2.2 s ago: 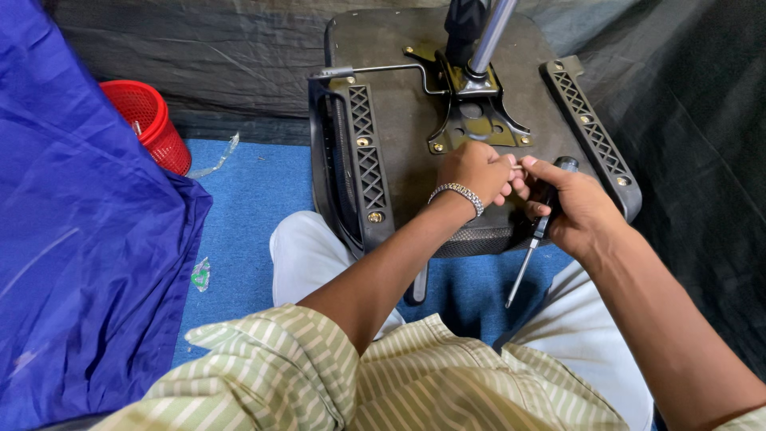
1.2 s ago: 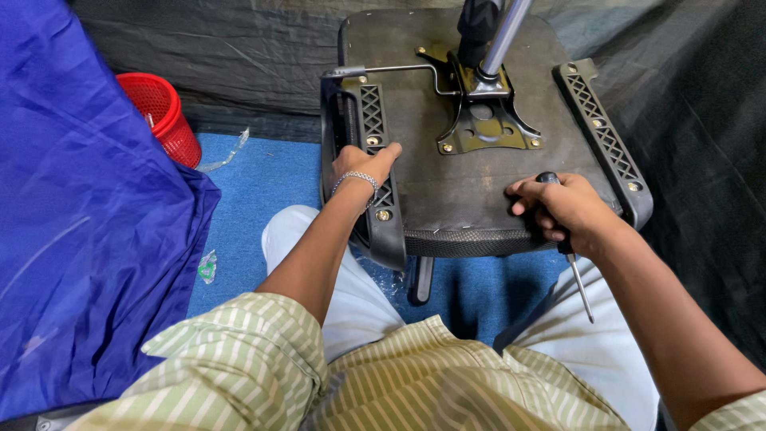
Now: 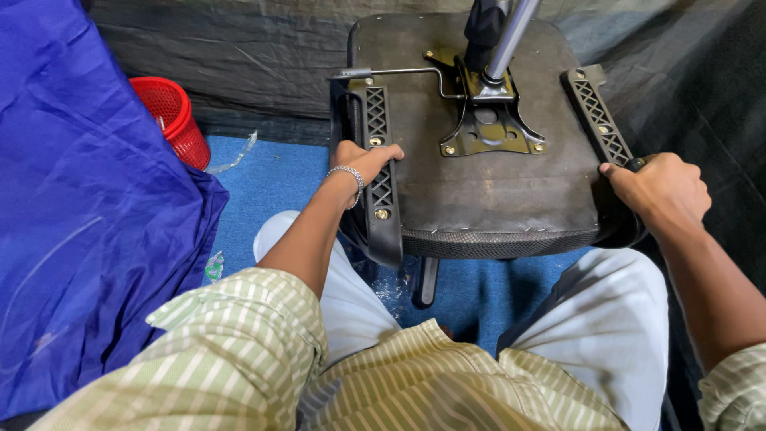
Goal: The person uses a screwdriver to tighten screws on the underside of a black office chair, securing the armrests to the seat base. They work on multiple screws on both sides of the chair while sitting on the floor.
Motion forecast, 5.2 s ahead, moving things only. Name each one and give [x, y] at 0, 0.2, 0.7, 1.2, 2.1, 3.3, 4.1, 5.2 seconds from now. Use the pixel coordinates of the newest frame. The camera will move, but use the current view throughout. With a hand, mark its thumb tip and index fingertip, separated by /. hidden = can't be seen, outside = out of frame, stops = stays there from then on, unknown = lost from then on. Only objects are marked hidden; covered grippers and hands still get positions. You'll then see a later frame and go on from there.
black office chair seat with armrests: [478, 132] [474, 131] [476, 130] [477, 129] [490, 122] [469, 105] [478, 107] [478, 124]
black-handled screwdriver: [634, 165] [633, 165] [631, 165] [635, 162] [522, 186] [652, 244] [625, 245] [598, 265]
left hand: [399, 156]/[383, 167] [398, 153]/[387, 165] [399, 154]/[386, 166] [404, 152]/[385, 165] [435, 144]/[383, 167] [352, 128]/[308, 142] [376, 143]/[350, 138] [365, 116]/[370, 136]
right hand: [603, 171]/[637, 183] [599, 170]/[636, 181] [601, 165]/[639, 180] [601, 164]/[637, 180] [499, 188]/[503, 183] [621, 178]/[643, 186] [606, 156]/[588, 179] [603, 152]/[576, 165]

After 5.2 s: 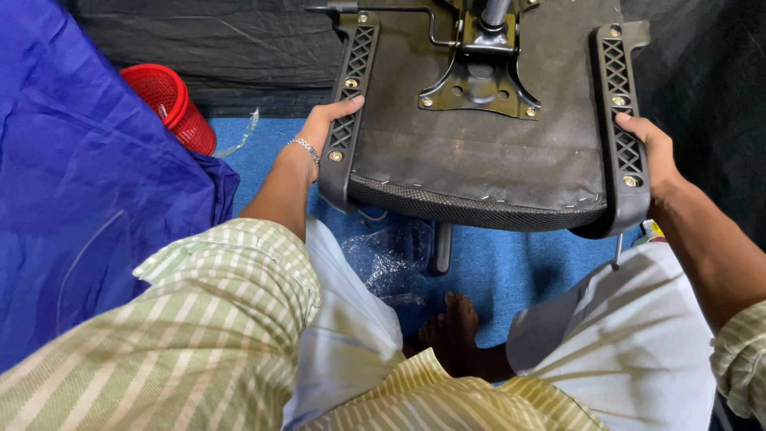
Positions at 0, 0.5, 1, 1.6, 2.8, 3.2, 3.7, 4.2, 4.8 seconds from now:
black office chair seat with armrests: [481, 98] [481, 99] [481, 104] [479, 104] [466, 83] [464, 87] [454, 85] [462, 74] [462, 88]
black-handled screwdriver: [620, 243] [623, 247] [627, 246] [632, 241] [601, 221] [615, 233] [581, 252] [628, 203] [618, 216]
left hand: [358, 100]/[367, 121] [362, 106]/[371, 124] [362, 114]/[370, 124] [362, 121]/[372, 136] [465, 147]/[455, 109] [479, 193]/[468, 118] [451, 179]/[468, 108] [449, 195]/[471, 116] [445, 203]/[468, 120]
right hand: [625, 119]/[595, 135] [624, 121]/[596, 136] [623, 124]/[603, 134] [627, 124]/[639, 149] [619, 127]/[581, 155] [647, 150]/[618, 169] [612, 167]/[580, 198] [573, 132]/[585, 144] [561, 153]/[585, 167]

